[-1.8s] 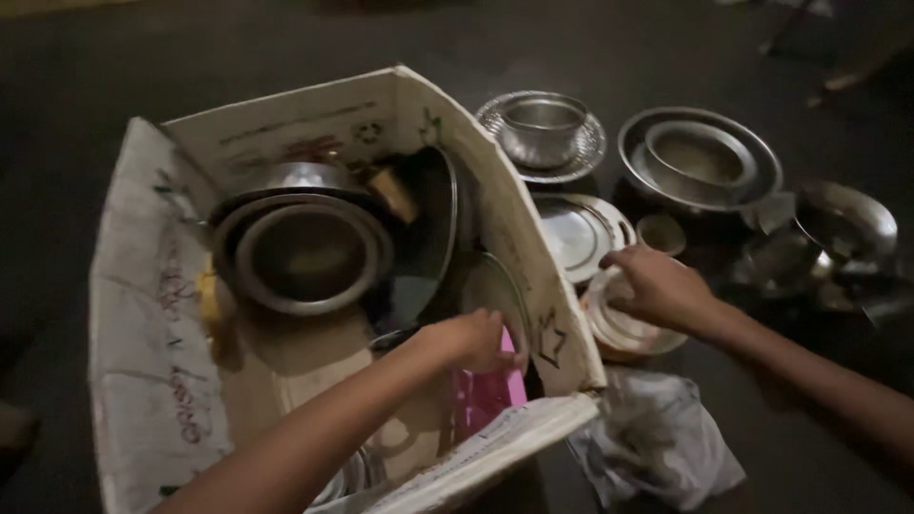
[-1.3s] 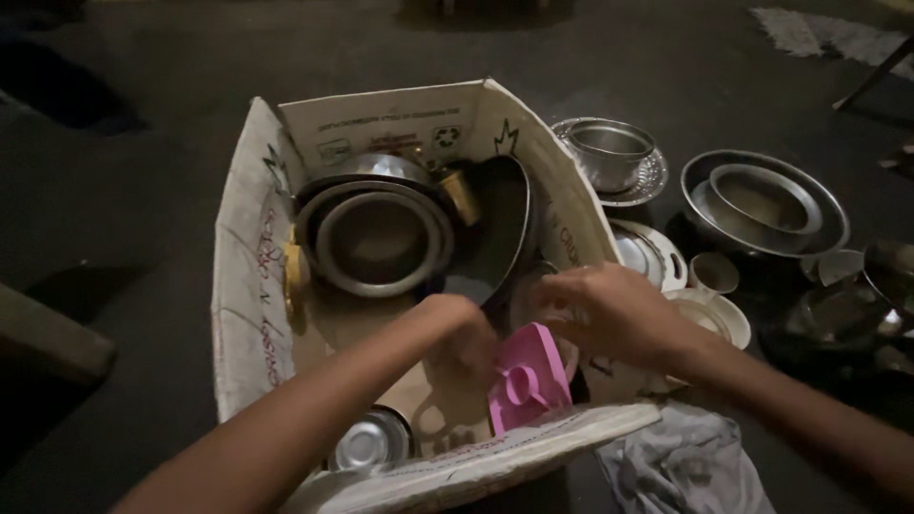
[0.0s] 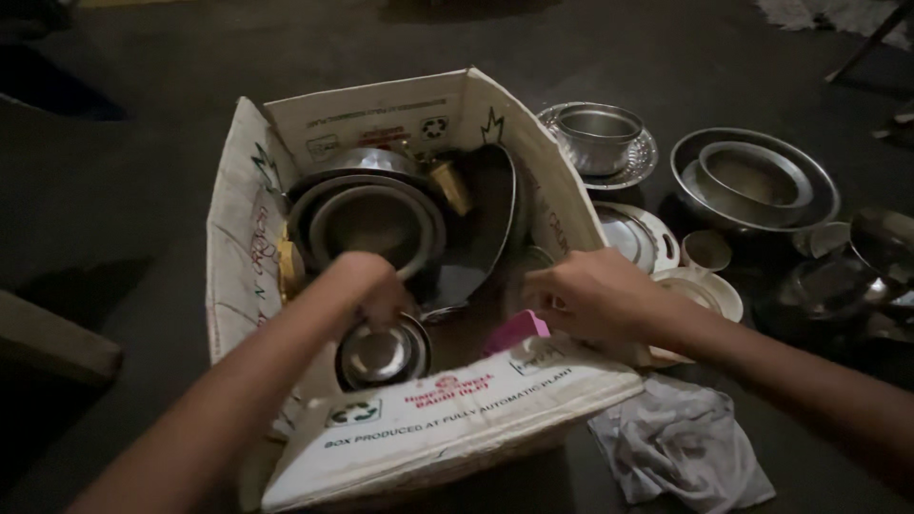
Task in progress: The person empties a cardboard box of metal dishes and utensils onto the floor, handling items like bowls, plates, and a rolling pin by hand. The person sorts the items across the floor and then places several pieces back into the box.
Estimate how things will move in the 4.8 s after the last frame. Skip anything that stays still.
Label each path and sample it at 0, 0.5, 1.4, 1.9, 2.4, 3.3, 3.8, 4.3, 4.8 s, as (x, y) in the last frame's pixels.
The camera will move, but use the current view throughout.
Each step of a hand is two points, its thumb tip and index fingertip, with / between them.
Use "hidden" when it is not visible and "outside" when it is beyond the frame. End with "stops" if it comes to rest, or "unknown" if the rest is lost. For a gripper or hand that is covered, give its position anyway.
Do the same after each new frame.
small shiny steel bowl: (377, 353) (360, 198) (819, 347) (802, 378) (831, 395) (763, 389) (735, 353) hidden hidden
small straight-sided steel bowl: (384, 356) (371, 206) (849, 372) (822, 404) (853, 412) (874, 417) (807, 376) (815, 371) (824, 366)
black wok: (476, 228) (476, 228) (476, 228) (476, 228) (476, 228) (476, 228) (476, 228) (476, 228) (467, 253)
left hand: (368, 336)/(378, 324) (331, 202)/(333, 191) (745, 374)/(751, 358) (770, 390)/(756, 383) (819, 415)/(813, 406) (769, 426)/(760, 410) (723, 378)/(723, 381) (787, 362)/(781, 363) (544, 175)/(536, 168)
right hand: (542, 314)/(526, 303) (525, 310)/(512, 267) (832, 387)/(861, 295) (813, 406)/(828, 379) (845, 448)/(838, 371) (856, 417)/outside (768, 400)/(855, 363) (771, 359)/(852, 331) (627, 254)/(639, 183)

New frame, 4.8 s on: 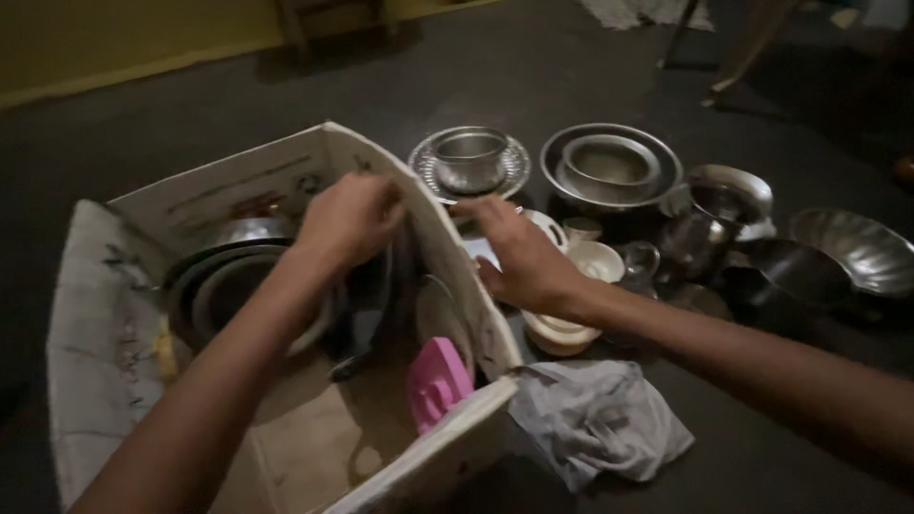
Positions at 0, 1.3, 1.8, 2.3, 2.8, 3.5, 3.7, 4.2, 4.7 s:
black wok: (368, 293) (351, 348) (381, 251) (639, 183) outside (894, 448) (889, 426) outside outside
stack of nested metal pots: (250, 297) (267, 300) (279, 300) (299, 285) stops
left hand: (395, 210)/(391, 205) (261, 268)/(285, 285) (251, 256)/(270, 260) (439, 179)/(461, 207) (745, 361)/(723, 350) (811, 431)/(800, 425) (793, 432)/(778, 435) (767, 427)/(765, 428) (738, 415)/(732, 417)
right hand: (476, 264)/(466, 202) (316, 289)/(345, 287) (370, 73)/(426, 121) outside outside (818, 434)/(865, 405) (806, 456)/(837, 424) (796, 382)/(820, 380) (825, 349)/(837, 322)

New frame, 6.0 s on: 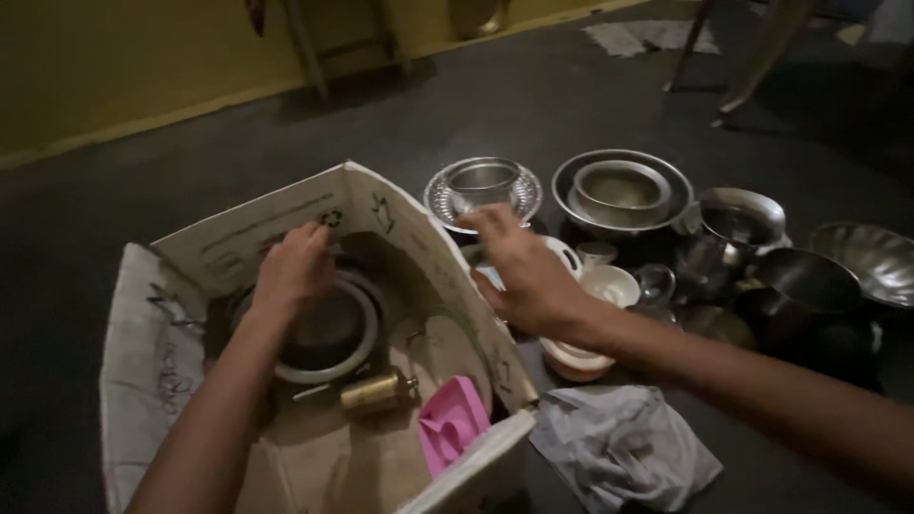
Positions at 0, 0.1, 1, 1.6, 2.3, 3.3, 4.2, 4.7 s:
stack of nested metal pots: (317, 321) (320, 319) (320, 356) (312, 332) (588, 150) outside outside hidden
left hand: (324, 255)/(326, 241) (299, 276)/(301, 260) (309, 299)/(311, 292) (278, 271)/(303, 229) (776, 199)/(875, 129) (692, 334)/(686, 313) (573, 275)/(582, 260) (333, 302)/(334, 289)
right hand: (476, 278)/(468, 220) (417, 288)/(399, 238) (410, 340)/(396, 315) (371, 322)/(388, 250) (710, 183)/(742, 144) outside outside (547, 356)/(540, 328)

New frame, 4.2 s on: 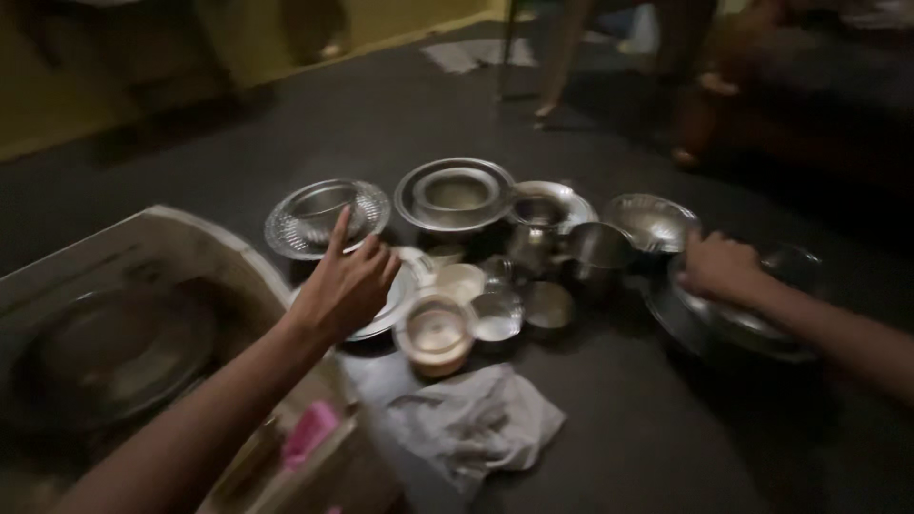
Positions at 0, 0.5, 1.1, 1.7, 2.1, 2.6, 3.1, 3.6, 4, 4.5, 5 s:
stack of nested metal pots: (750, 300) hidden hidden hidden (670, 276) stops
wide steel basin: (107, 354) (107, 354) (113, 343) (139, 299) (56, 159) (372, 166) (460, 166) (465, 169) (446, 171) stops
left hand: (380, 276)/(387, 260) (134, 360)/(136, 345) (88, 390)/outside (95, 323)/(73, 282) outside (317, 189)/(326, 190) (380, 274)/(377, 246) (392, 256)/(371, 258) (382, 230)/(376, 226) (107, 391)/(64, 378) (91, 491)/(91, 453)
right hand: (678, 279)/(705, 221) (347, 361)/(345, 334) (268, 300)/(268, 283) (245, 320)/(234, 240) (262, 255)/(305, 210) (439, 213)/(437, 217) (484, 191)/(480, 193) (485, 179)/(482, 188) (391, 182)/(400, 194) (229, 340)/(198, 306) (273, 348)/(250, 337)

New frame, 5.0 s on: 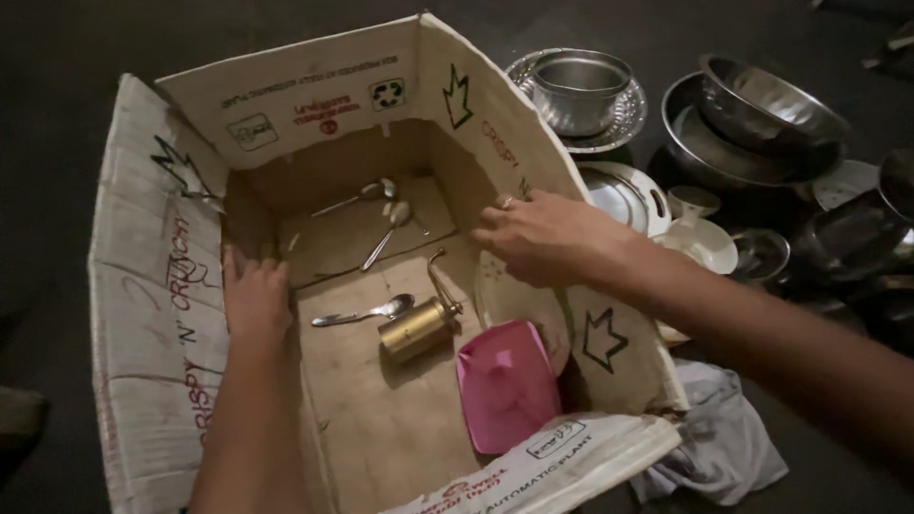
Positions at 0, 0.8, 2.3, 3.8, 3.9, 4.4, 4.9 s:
yellow tea strainer: hidden (775, 138) (782, 413) stops
pink plastic tray: (507, 384) (507, 384) (507, 384) (685, 179) (673, 211) (613, 219) (607, 228)
cream and green plate: (520, 303) (520, 303) (520, 303) (520, 303) (520, 303) (520, 303) (541, 315)
left hand: (276, 305)/(283, 270) (749, 249)/(780, 127) (494, 319)/(509, 293) (659, 223)/(645, 195) (658, 248)/(656, 225) (646, 241)/(651, 192) (522, 269)/(545, 230)
right hand: (512, 265)/(488, 239) (803, 200)/(765, 169) (591, 328)/(554, 325) (721, 232)/(712, 187) (710, 210)/(690, 212) (632, 274)/(627, 255) (631, 170)/(615, 129)

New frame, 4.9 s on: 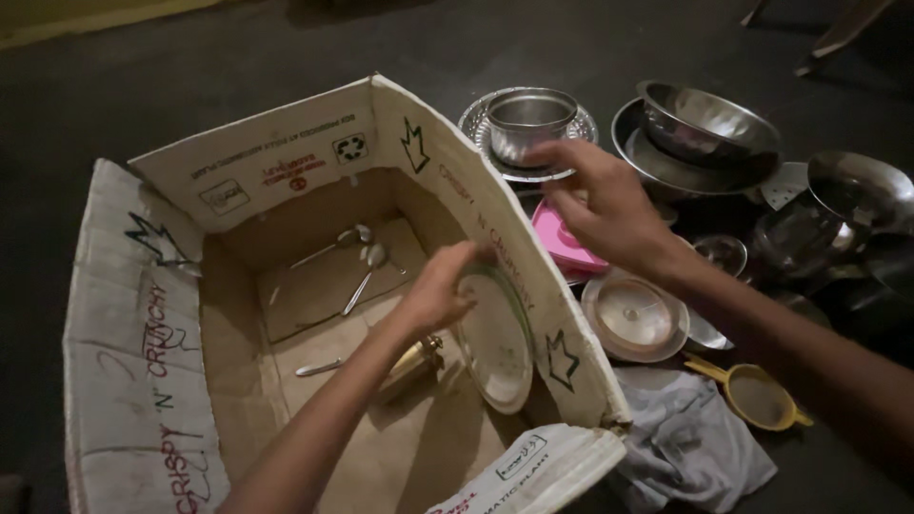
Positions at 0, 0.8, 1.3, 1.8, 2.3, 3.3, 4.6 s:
cream and green plate: (494, 337) (460, 237) (625, 197) (592, 231) (587, 226) (619, 229) (619, 229)
brass press with crank: (410, 366) (410, 366) (410, 366) (415, 362) (399, 291) outside outside
left hand: (475, 295)/(492, 256) (436, 148)/(443, 117) (416, 286)/(406, 268) (429, 374)/(420, 350) (416, 314)/(399, 286) (877, 450)/outside (676, 383)/(675, 354)
right hand: (551, 194)/(531, 160) (494, 183)/(495, 161) (681, 205)/(671, 207) (627, 247)/(622, 250) (624, 250)/(629, 237) (866, 417)/(840, 376) outside

